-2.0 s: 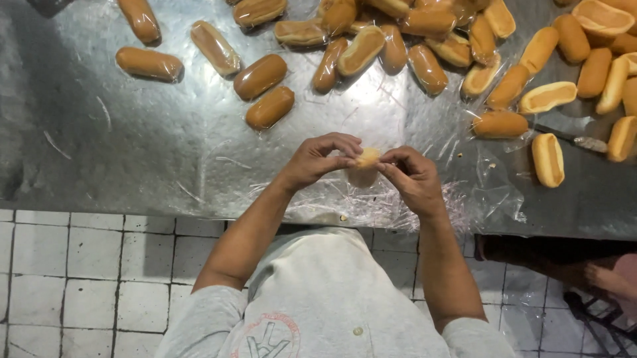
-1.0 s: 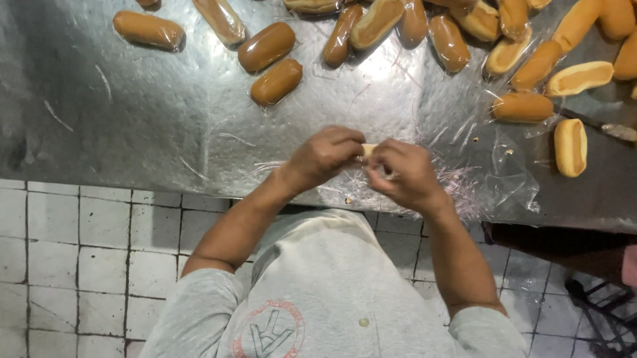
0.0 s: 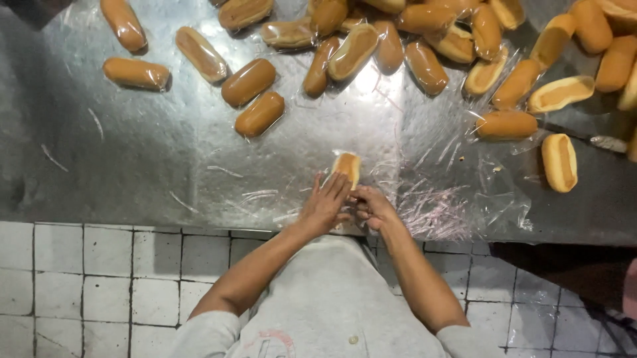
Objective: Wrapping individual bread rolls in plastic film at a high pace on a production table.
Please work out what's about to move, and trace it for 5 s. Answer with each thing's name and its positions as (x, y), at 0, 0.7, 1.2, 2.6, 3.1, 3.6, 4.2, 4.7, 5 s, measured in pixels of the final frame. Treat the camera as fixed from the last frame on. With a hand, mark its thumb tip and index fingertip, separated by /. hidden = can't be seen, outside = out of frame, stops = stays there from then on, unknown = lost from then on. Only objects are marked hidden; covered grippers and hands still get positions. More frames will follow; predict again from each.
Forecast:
bread roll in clear wrapper: (345, 171) (222, 45) stops
bread roll in clear wrapper: (353, 52) (345, 73) (344, 183) (329, 205) (340, 204) (339, 220) (349, 193) (345, 205) (336, 196)
left hand: (343, 200)/(346, 180) (285, 172)/(271, 159) (348, 193)/(353, 157) (319, 194)/(316, 191) (328, 205)/(329, 206) (330, 222)/(328, 219) (346, 188)/(347, 185) (347, 201)/(354, 191) (339, 195)/(338, 189)
right hand: (351, 190)/(352, 192) (350, 80)/(353, 93) (371, 180)/(379, 151) (340, 208)/(340, 206) (367, 208)/(362, 211) (360, 225)/(360, 223) (376, 204)/(375, 200) (343, 208)/(352, 202) (364, 212)/(371, 213)

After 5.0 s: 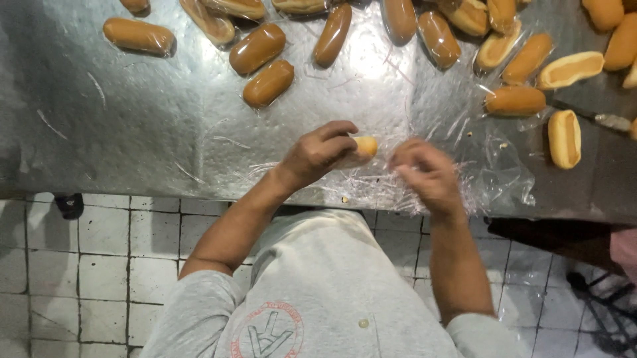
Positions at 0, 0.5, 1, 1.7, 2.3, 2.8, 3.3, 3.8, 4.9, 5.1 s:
bread roll in clear wrapper: (359, 150) (360, 157) (366, 155) (362, 163) (353, 136) (364, 141) (367, 150) (365, 140) hidden hidden
bread roll in clear wrapper: hidden hidden hidden hidden hidden hidden hidden hidden (362, 109) (358, 133)
left hand: (359, 152)/(358, 146) (367, 164)/(376, 156) (368, 160)/(367, 157) (374, 128)/(367, 128) (360, 97)/(355, 98) (353, 135)/(350, 134) (368, 109)/(366, 112) (347, 158)/(343, 145) (355, 109)/(338, 98) (365, 134)/(361, 115)
right hand: (383, 170)/(391, 171) (361, 176)/(372, 169) (366, 171)/(370, 166) (385, 182)/(393, 145) (381, 115)/(382, 117) (381, 143)/(388, 141) (405, 127)/(411, 121) (370, 157)/(371, 156) (360, 128)/(379, 113) (392, 129)/(417, 99)

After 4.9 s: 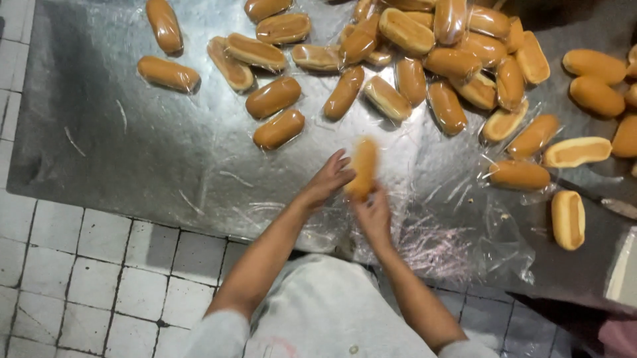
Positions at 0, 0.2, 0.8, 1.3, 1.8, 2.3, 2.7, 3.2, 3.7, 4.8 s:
bread roll in clear wrapper: (363, 169) (356, 191) (350, 210) (334, 215) (342, 211) (348, 206) (293, 122) (240, 68) stops
bread roll in clear wrapper: (387, 98) (387, 98) (387, 98) (387, 98) (387, 98) (387, 98) (387, 98) (359, 193) (354, 223) (351, 231)
left hand: (355, 171)/(342, 154) (360, 198)/(359, 179) (331, 225)/(329, 221) (327, 232)/(327, 221) (346, 187)/(346, 183) (331, 216)/(326, 201) (255, 145)/(258, 144) (340, 214)/(353, 172) (352, 254)/(363, 211) (342, 248)/(349, 244)
right hand: (358, 187)/(379, 175) (386, 200)/(413, 174) (351, 242)/(353, 239) (322, 237)/(330, 237) (367, 216)/(370, 197) (355, 225)/(357, 226) (382, 150)/(409, 135) (372, 183)/(373, 180) (368, 235)/(372, 229) (335, 256)/(348, 253)

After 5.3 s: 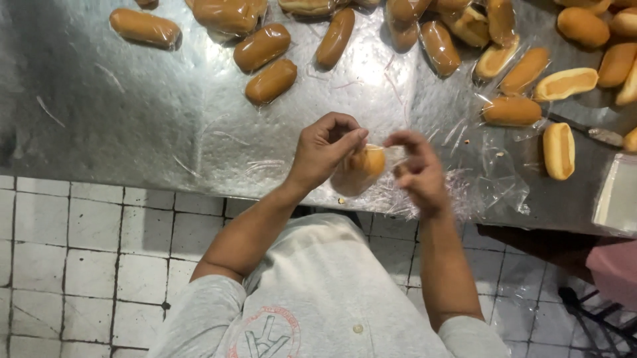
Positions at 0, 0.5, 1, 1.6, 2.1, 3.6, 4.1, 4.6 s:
bread roll in clear wrapper: (358, 170) (357, 138) (262, 1) hidden hidden hidden hidden hidden
bread roll in clear wrapper: (262, 47) (262, 47) (262, 47) (307, 61) (349, 166) (373, 148) (364, 162) (338, 132)
left hand: (364, 130)/(360, 128) (343, 147)/(339, 142) (250, 44)/(257, 41) (309, 83)/(290, 46) (348, 170)/(357, 140) (370, 156)/(378, 144) (367, 124)/(364, 122) (332, 137)/(327, 136)
right hand: (399, 170)/(400, 137) (367, 159)/(370, 159) (410, 148)/(407, 150) (378, 133)/(396, 110) (359, 169)/(357, 163) (363, 166)/(373, 160) (396, 161)/(404, 134) (355, 146)/(359, 147)

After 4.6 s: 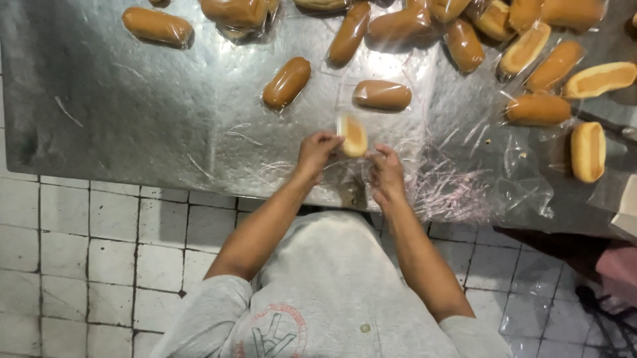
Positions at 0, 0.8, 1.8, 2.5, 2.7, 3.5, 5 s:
bread roll in clear wrapper: (352, 135) (261, 12) hidden hidden hidden hidden hidden
bread roll in clear wrapper: (382, 95) (361, 103) (356, 158) (356, 169) (358, 165) (290, 44) hidden
bread roll in clear wrapper: hidden hidden hidden (339, 122) (339, 122) (339, 122) (337, 168)
left hand: (346, 141)/(340, 138) (331, 133)/(324, 126) (357, 163)/(350, 161) (358, 142)/(356, 138) (374, 118)/(375, 119) (261, 95)/(268, 86) (345, 166)/(342, 156)
right hand: (369, 149)/(374, 150) (363, 128)/(375, 119) (380, 182)/(384, 174) (466, 170)/(463, 151) (398, 150)/(400, 145) (350, 142)/(365, 145) (341, 173)/(349, 172)

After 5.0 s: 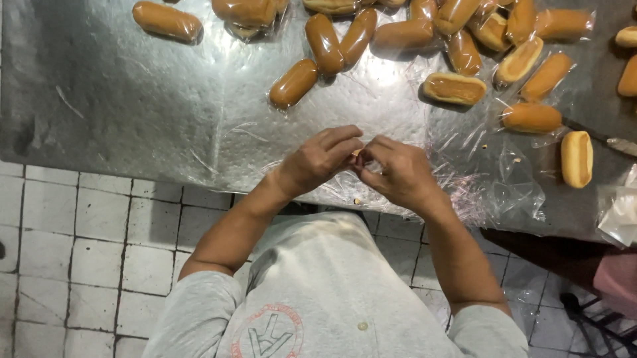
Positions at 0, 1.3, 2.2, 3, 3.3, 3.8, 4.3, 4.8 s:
bread roll in clear wrapper: (356, 159) (366, 110) outside hidden hidden hidden hidden hidden
bread roll in clear wrapper: hidden (402, 15) (386, 39) (361, 145) (346, 158) (380, 151) (392, 148) (387, 146)
left hand: (362, 158)/(360, 148) (351, 121)/(342, 123) (323, 120)/(316, 115) (356, 162)/(358, 134) (351, 178)/(351, 133) (377, 157)/(373, 151) (393, 131)/(390, 125) (379, 143)/(378, 137)
right hand: (356, 166)/(365, 165) (377, 136)/(386, 130) (394, 72)/(390, 78) (388, 145)/(397, 140) (367, 162)/(372, 155) (404, 151)/(405, 147) (405, 137)/(405, 134) (402, 151)/(402, 146)

